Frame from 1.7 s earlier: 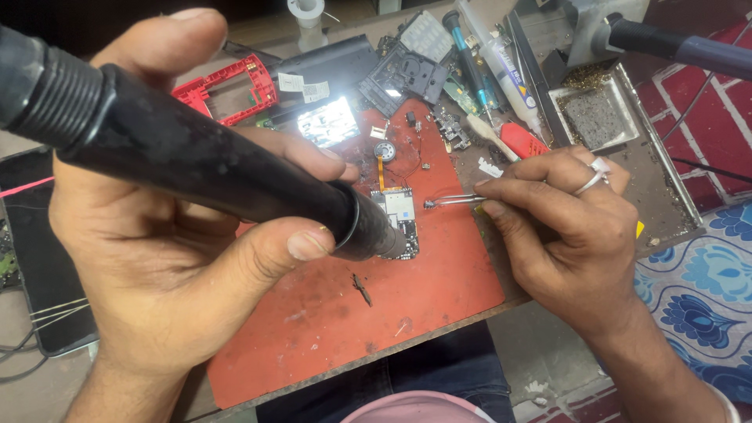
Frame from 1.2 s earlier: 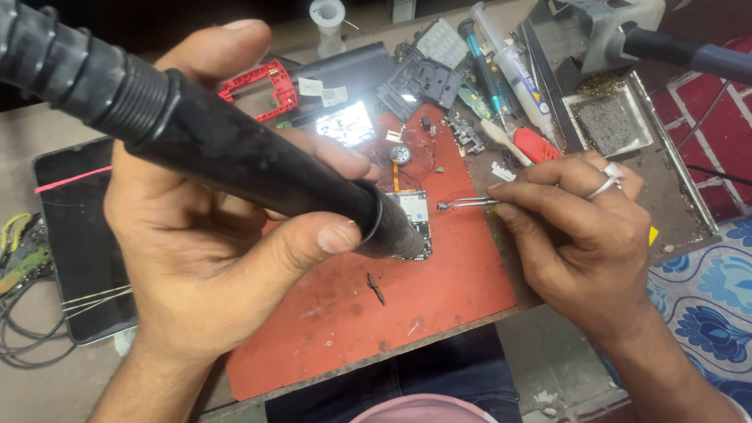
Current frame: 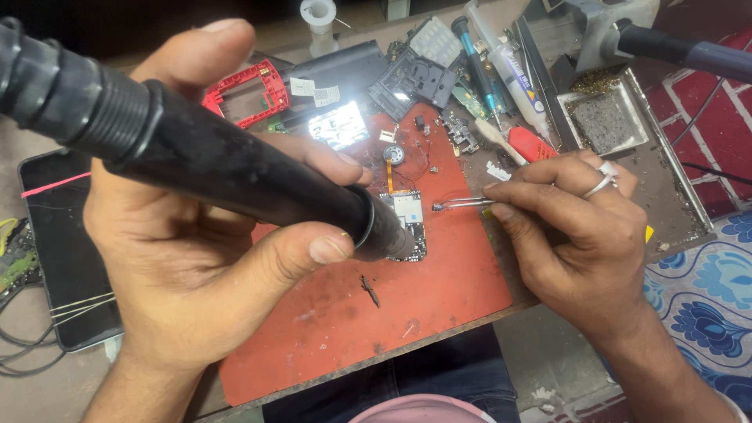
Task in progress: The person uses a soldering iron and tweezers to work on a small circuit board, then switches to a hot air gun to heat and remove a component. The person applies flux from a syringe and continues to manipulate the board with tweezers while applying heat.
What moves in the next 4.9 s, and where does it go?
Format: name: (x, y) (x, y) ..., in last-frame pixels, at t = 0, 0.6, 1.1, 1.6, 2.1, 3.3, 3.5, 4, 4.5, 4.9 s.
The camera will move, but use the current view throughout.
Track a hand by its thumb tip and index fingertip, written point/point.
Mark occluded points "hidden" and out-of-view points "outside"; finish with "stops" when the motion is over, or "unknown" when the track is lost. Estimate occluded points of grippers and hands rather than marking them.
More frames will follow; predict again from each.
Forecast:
black hot air gun: (214, 160) (220, 167) (216, 159) (219, 161) (221, 162) (222, 163) (222, 162) (221, 161) (216, 165) (225, 172)
left hand: (340, 227)/(215, 66) (347, 234)/(236, 63) (343, 225)/(219, 50) (343, 231)/(227, 54) (343, 231)/(230, 61) (345, 231)/(227, 55) (347, 231)/(226, 52) (343, 231)/(225, 57) (343, 239)/(234, 61) (348, 239)/(261, 75)

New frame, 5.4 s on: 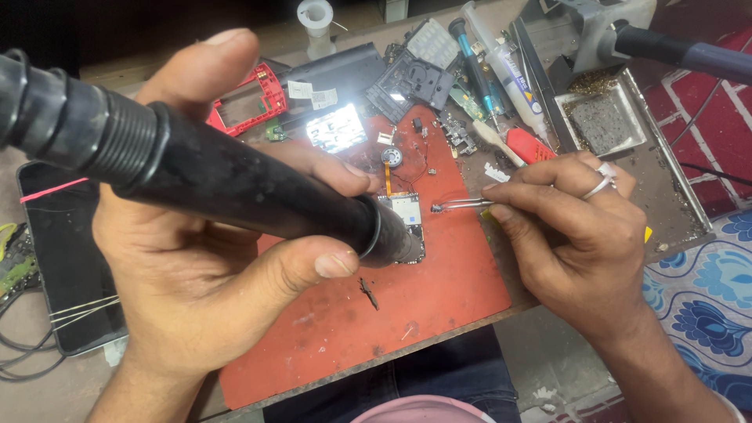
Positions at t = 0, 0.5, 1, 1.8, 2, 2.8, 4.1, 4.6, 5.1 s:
black hot air gun: (221, 177) (215, 170) (221, 171) (218, 172) (194, 167) (214, 174) (201, 161) stops
metal tweezers: (469, 203) (469, 202) (469, 201) (470, 201) (469, 202) (468, 203) (458, 224) (450, 218) (453, 229)
tiny metal component: (436, 208) (436, 208) (436, 207) (437, 207) (436, 208) (435, 209) (425, 230) (415, 223) (423, 238)
left hand: (350, 241)/(252, 71) (338, 235)/(229, 66) (343, 235)/(229, 68) (345, 239)/(240, 69) (333, 232)/(220, 57) (345, 239)/(265, 88) (340, 222)/(251, 59) (326, 222)/(201, 46) (330, 225)/(251, 74)
right hand: (494, 205)/(495, 191) (498, 208)/(499, 195) (494, 204)/(496, 191) (497, 208)/(499, 195) (498, 206)/(499, 193) (498, 208)/(499, 195) (487, 231)/(485, 218) (480, 222)/(476, 218) (485, 228)/(480, 223)

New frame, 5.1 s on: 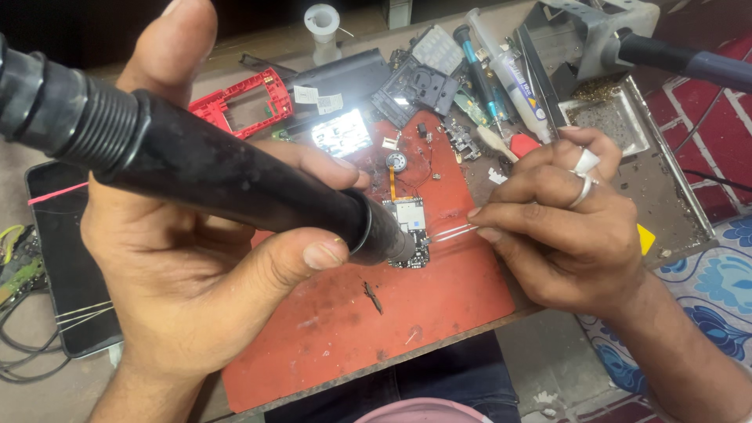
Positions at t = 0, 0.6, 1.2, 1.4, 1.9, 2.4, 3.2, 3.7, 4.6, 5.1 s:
black hot air gun: (207, 168) (204, 170) (226, 183) (233, 181) (232, 183) (229, 183) (224, 184) (222, 182) (220, 179) (219, 175)
metal tweezers: (456, 231) (449, 226) (449, 226) (450, 227) (447, 227) (445, 226) (447, 239) (447, 259) (442, 242) (450, 224)
small circuit board: (409, 228) (409, 228) (409, 228) (409, 228) (409, 228) (409, 228) (409, 228) (409, 228) (408, 213) (406, 210)
left hand: (336, 228)/(259, 82) (334, 224)/(261, 78) (331, 227)/(270, 145) (324, 226)/(269, 146) (315, 225)/(280, 183) (314, 227)/(284, 185) (316, 227)/(270, 174) (314, 224)/(269, 173) (312, 223)/(268, 176) (314, 215)/(266, 172)
right hand: (487, 230)/(482, 226) (478, 224)/(473, 219) (479, 225)/(475, 223) (481, 225)/(476, 226) (478, 225)/(474, 225) (478, 226)/(473, 224) (476, 233)/(474, 237) (475, 250)/(470, 252) (472, 237)/(466, 238) (480, 224)/(474, 225)

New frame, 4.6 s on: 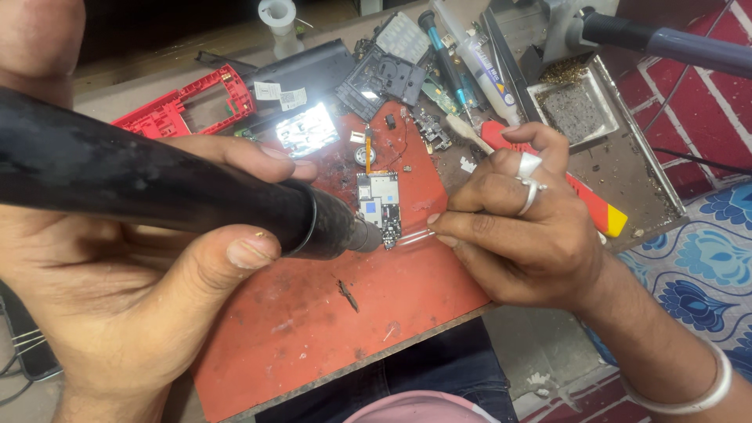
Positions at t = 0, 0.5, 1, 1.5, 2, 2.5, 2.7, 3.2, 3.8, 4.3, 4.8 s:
metal tweezers: (418, 236) (425, 217) (424, 224) (422, 224) stops
right hand: (449, 229)/(442, 231) (456, 215)/(450, 217) (451, 224)/(451, 228) (449, 227)/(449, 231) stops

